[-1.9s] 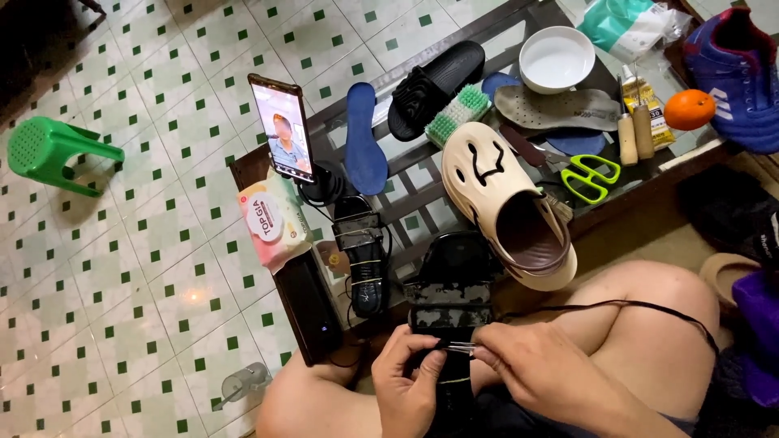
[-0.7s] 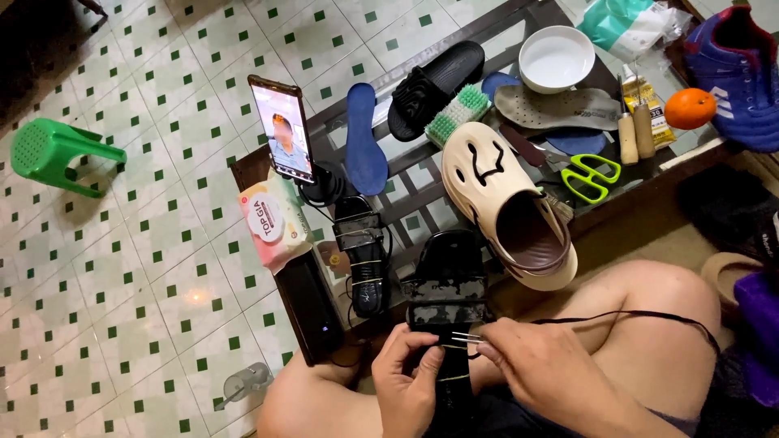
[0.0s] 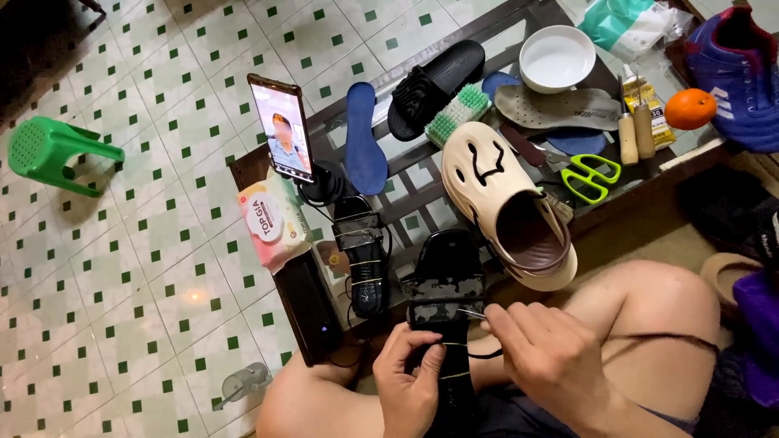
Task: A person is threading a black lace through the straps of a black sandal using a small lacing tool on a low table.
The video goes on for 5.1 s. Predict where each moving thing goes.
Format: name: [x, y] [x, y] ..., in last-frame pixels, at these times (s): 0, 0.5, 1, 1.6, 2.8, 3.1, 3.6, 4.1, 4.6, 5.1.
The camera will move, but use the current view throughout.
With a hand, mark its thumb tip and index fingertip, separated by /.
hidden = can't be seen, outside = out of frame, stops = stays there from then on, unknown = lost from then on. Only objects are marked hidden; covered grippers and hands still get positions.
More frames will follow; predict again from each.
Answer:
small metal tweezers: [473, 314] [498, 280] [470, 336] [481, 299] [468, 335] [503, 285] [587, 275] [475, 334] [467, 334] [488, 309]
black lace: [645, 336] [517, 350] [627, 353] [501, 350] [466, 278] [504, 357] [506, 278] [502, 281] [497, 282] [495, 283]
right hand: [497, 320]/[489, 306] [527, 299]/[523, 290] [488, 348]/[486, 337] [512, 311]/[497, 297] [491, 350]/[480, 333] [536, 302]/[523, 285] [608, 300]/[593, 272] [494, 350]/[484, 329] [485, 342]/[480, 320] [517, 325]/[503, 302]

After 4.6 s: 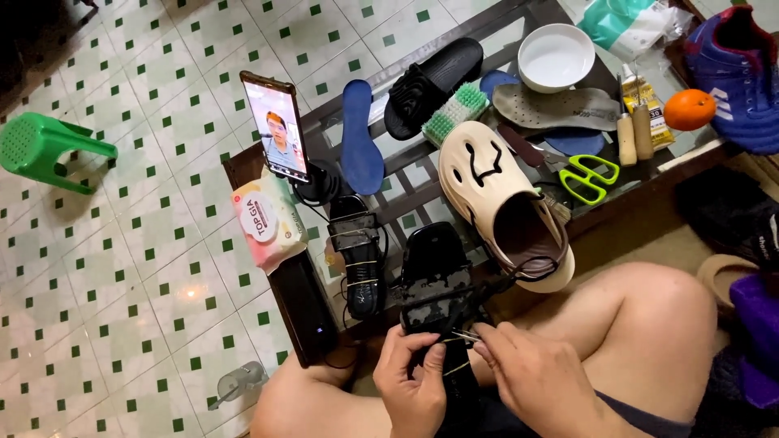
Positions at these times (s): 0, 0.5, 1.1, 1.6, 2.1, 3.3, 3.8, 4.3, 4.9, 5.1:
black sandal with clear straps: [441, 309] [437, 309] [432, 311] [446, 311] [457, 314] [454, 318] stops
small metal tweezers: [466, 337] [488, 313] [617, 266] [462, 345] [468, 350] [483, 408] [473, 431] [493, 380] [471, 384] [476, 373]
black lace: [497, 285] [495, 286] [542, 279] [545, 277] [546, 278] [502, 339] [490, 352] [503, 307] [461, 364] [464, 357]
left hand: [442, 347]/[438, 340] [441, 347]/[437, 341] [431, 344]/[427, 340] [448, 353]/[445, 351] [449, 360]/[431, 336] [448, 357]/[448, 335] [455, 365]/[446, 334] [454, 367]/[442, 335] [452, 368]/[441, 334] [458, 372]/[441, 334]
right hand: [484, 346]/[480, 324] [517, 329]/[503, 305] [650, 284]/[649, 269] [476, 346]/[448, 326] [471, 343]/[467, 324] [482, 390]/[467, 371] [475, 399]/[461, 386] [481, 363]/[464, 347] [466, 356]/[463, 341] [470, 364]/[468, 349]

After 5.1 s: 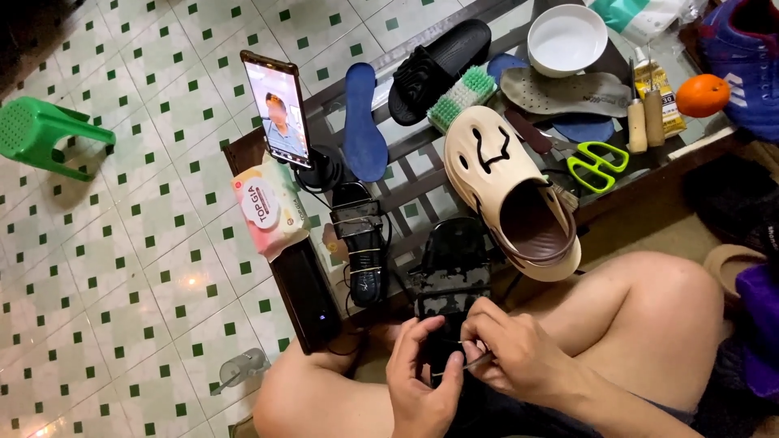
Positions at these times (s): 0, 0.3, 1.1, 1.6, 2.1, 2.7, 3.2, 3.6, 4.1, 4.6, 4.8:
small metal tweezers: [476, 363] [485, 371] [498, 369] [485, 378] [489, 366] [483, 336] [477, 342] [468, 348] [481, 309] [482, 338] [478, 343]
black lace: [464, 347] [463, 350] [457, 356] [460, 351] [471, 347] [482, 350] [482, 353] [479, 356] [490, 348] [478, 350] [478, 352]
left hand: [457, 362]/[441, 324] [455, 357]/[440, 328] [462, 354]/[444, 334] [465, 353]/[460, 346] [457, 359]/[460, 353] [443, 349]/[443, 348] [444, 348]/[444, 347] [447, 348]/[447, 349] [448, 349]/[449, 350] [445, 347]/[445, 346] [446, 347]/[445, 345]
right hand: [470, 353]/[468, 339] [468, 356]/[469, 352] [477, 368]/[459, 350] [479, 359]/[475, 342] [481, 339]/[476, 325] [524, 365]/[490, 324] [512, 361]/[490, 331] [501, 358]/[484, 335] [517, 317]/[500, 294] [505, 352]/[492, 319] [499, 352]/[486, 320]

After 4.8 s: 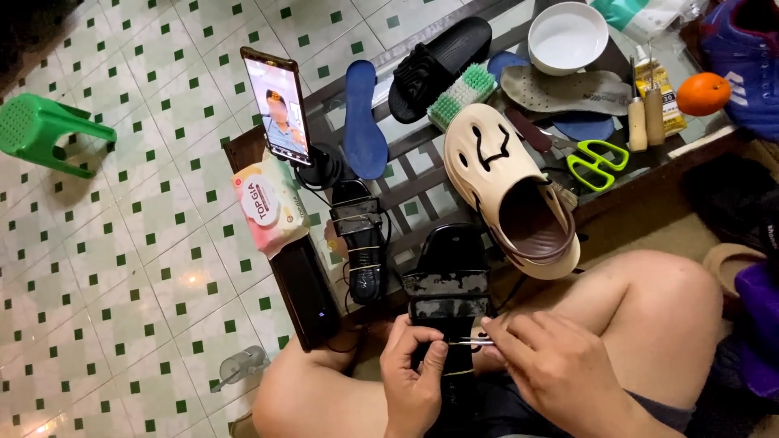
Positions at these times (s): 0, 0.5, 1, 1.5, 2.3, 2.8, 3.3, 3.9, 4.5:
black sandal with clear straps: [449, 311] [449, 312] [458, 317] [460, 318] [458, 316] [461, 317] [468, 321] [464, 321] [462, 318]
small metal tweezers: [477, 341] [476, 325] [480, 345] [501, 363] [540, 352] hidden hidden hidden hidden
black lace: [477, 349] [478, 344] [475, 340] [488, 343] [516, 344] [519, 349] [542, 383] [550, 383] [571, 356]
left hand: [445, 344]/[444, 342] [446, 345]/[444, 343] [457, 353]/[456, 351] [459, 353]/[457, 349] [454, 350]/[454, 350] [456, 351]/[456, 349] [463, 353]/[463, 352] [459, 353]/[457, 352] [456, 348]/[454, 350]
right hand: [498, 349]/[485, 318] [504, 339]/[491, 315] [488, 352]/[467, 306] [493, 331]/[496, 311] [548, 363]/[542, 345] [543, 355]/[550, 375] [634, 430]/[619, 412] [632, 437]/[568, 402] [647, 410]/[610, 371]

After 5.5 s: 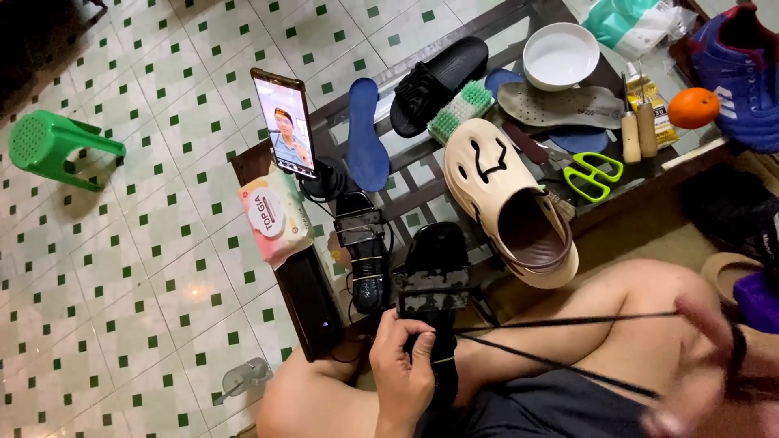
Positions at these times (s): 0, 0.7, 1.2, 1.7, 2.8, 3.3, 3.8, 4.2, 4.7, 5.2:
black sandal with clear straps: [433, 309] [405, 295] [399, 292] [398, 286] [443, 308] [448, 309] [447, 312] [449, 309] [458, 316] [448, 314]
small metal tweezers: hidden hidden hidden hidden [475, 348] [481, 346] [483, 340] [482, 345] [485, 359] [483, 377]
black lace: [584, 320] hidden hidden [649, 286] [455, 344] [457, 344] [461, 331] [468, 335] [468, 340] [480, 332]
left hand: [431, 335]/[429, 334] [408, 319]/[407, 317] [402, 313]/[402, 312] [405, 316]/[405, 312] [446, 346]/[446, 338] [449, 346]/[449, 341] [453, 347]/[452, 331] [455, 347]/[454, 332] [456, 354]/[458, 337] [450, 354]/[449, 331]

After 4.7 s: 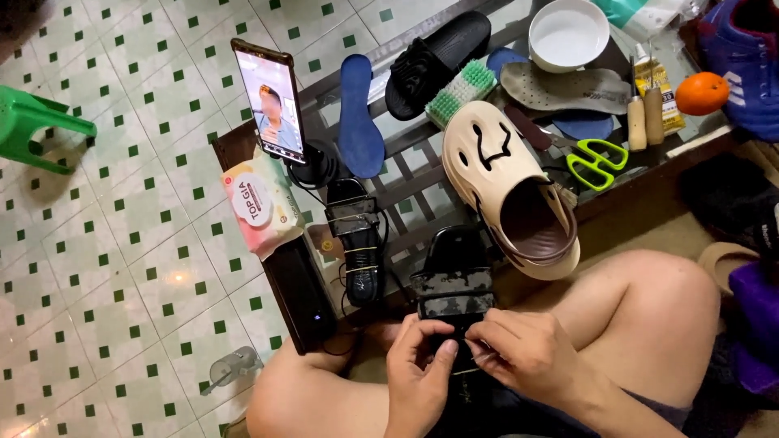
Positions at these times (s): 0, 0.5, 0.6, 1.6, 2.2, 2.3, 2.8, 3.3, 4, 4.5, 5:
black sandal with clear straps: [455, 310] [445, 308] [445, 308] [443, 308] [443, 309] [443, 309] [446, 309] [445, 311] [445, 321] [450, 327] [443, 325]
small metal tweezers: [484, 355] [483, 373] [480, 378] [518, 337] [481, 338] [480, 337] [473, 336] [473, 344] [474, 355] [473, 366] [472, 357]
black lace: [466, 336] [479, 327] [479, 330] [480, 348] [479, 350] [479, 350] [479, 349] [478, 353] [476, 341] stops
left hand: [453, 349]/[455, 332] [446, 349]/[445, 325] [448, 351]/[443, 326] [458, 355]/[441, 325] [456, 357]/[443, 323] [456, 357]/[443, 324] [457, 356]/[444, 324] [459, 356]/[441, 329] [459, 350]/[442, 345] [462, 353]/[451, 354] [456, 354]/[447, 353]
right hand: [476, 341]/[472, 334] [478, 358]/[476, 350] [479, 364]/[476, 355] [506, 355]/[475, 317] [502, 347]/[479, 310] [501, 345]/[480, 307] [498, 341]/[478, 306] [485, 349]/[481, 340] [493, 359]/[482, 353] [503, 370]/[486, 360] [486, 363]/[481, 344]

